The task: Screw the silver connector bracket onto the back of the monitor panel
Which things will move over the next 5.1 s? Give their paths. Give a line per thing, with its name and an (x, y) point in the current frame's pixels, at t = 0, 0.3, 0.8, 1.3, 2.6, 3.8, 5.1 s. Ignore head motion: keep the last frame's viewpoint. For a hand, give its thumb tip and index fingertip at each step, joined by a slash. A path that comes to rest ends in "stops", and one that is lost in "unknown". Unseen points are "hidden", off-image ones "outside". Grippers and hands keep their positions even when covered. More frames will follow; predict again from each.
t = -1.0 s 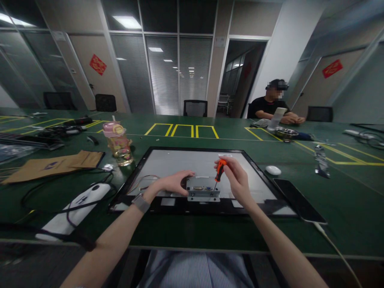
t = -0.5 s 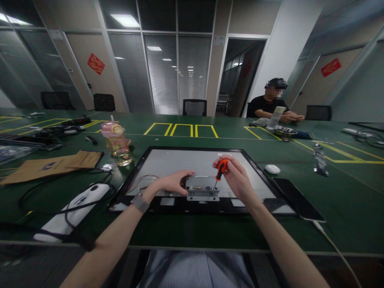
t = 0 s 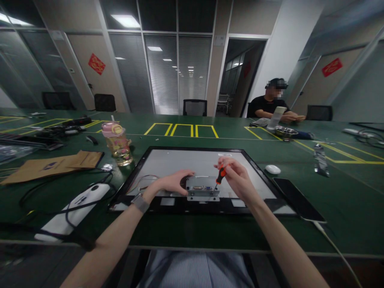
right hand: (227, 165)/(223, 166) (228, 164)/(222, 166) (227, 164)/(223, 161) (230, 161)/(224, 157) (230, 161)/(225, 158) (228, 161)/(227, 159) (221, 166)/(222, 158)

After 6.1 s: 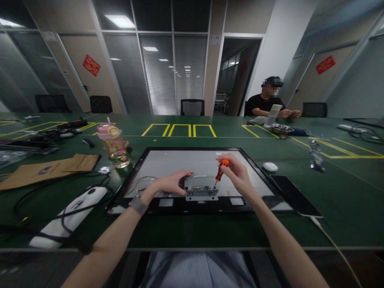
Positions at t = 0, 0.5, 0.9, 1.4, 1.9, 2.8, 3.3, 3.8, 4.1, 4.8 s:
orange and black screwdriver: (221, 171) (218, 171) (218, 170) (218, 170) (222, 166) (208, 173) (201, 175) (196, 178) (191, 175) (222, 159)
right hand: (222, 167)/(218, 161) (221, 167)/(217, 160) (221, 167)/(216, 159) (223, 164)/(216, 158) (228, 160)/(228, 149) (211, 170)/(214, 163) (204, 174)/(201, 169) (198, 175)/(194, 171) (197, 172)/(188, 165) (215, 161)/(211, 151)

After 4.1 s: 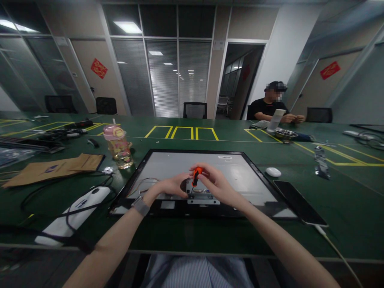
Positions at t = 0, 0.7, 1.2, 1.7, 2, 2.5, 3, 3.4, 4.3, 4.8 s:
orange and black screwdriver: (195, 178) (225, 163) (227, 181) (234, 183) stops
silver connector bracket: (203, 193) (204, 192) (203, 192) (203, 186) (201, 183) (201, 184) (203, 191) stops
left hand: (187, 198)/(196, 184) (187, 199)/(196, 179) (188, 198)/(191, 181) (188, 191)/(191, 176) (189, 187)/(192, 173) (189, 188)/(191, 174) (188, 197)/(190, 179) (187, 197)/(190, 181) (193, 197)/(193, 202) (191, 197)/(192, 201)
right hand: (200, 175)/(191, 168) (218, 165)/(214, 155) (220, 182)/(214, 172) (217, 191)/(212, 175) (214, 187)/(209, 175) (216, 187)/(211, 174) (219, 197)/(213, 179) (218, 198)/(212, 181) (213, 198)/(207, 200) (213, 197)/(212, 200)

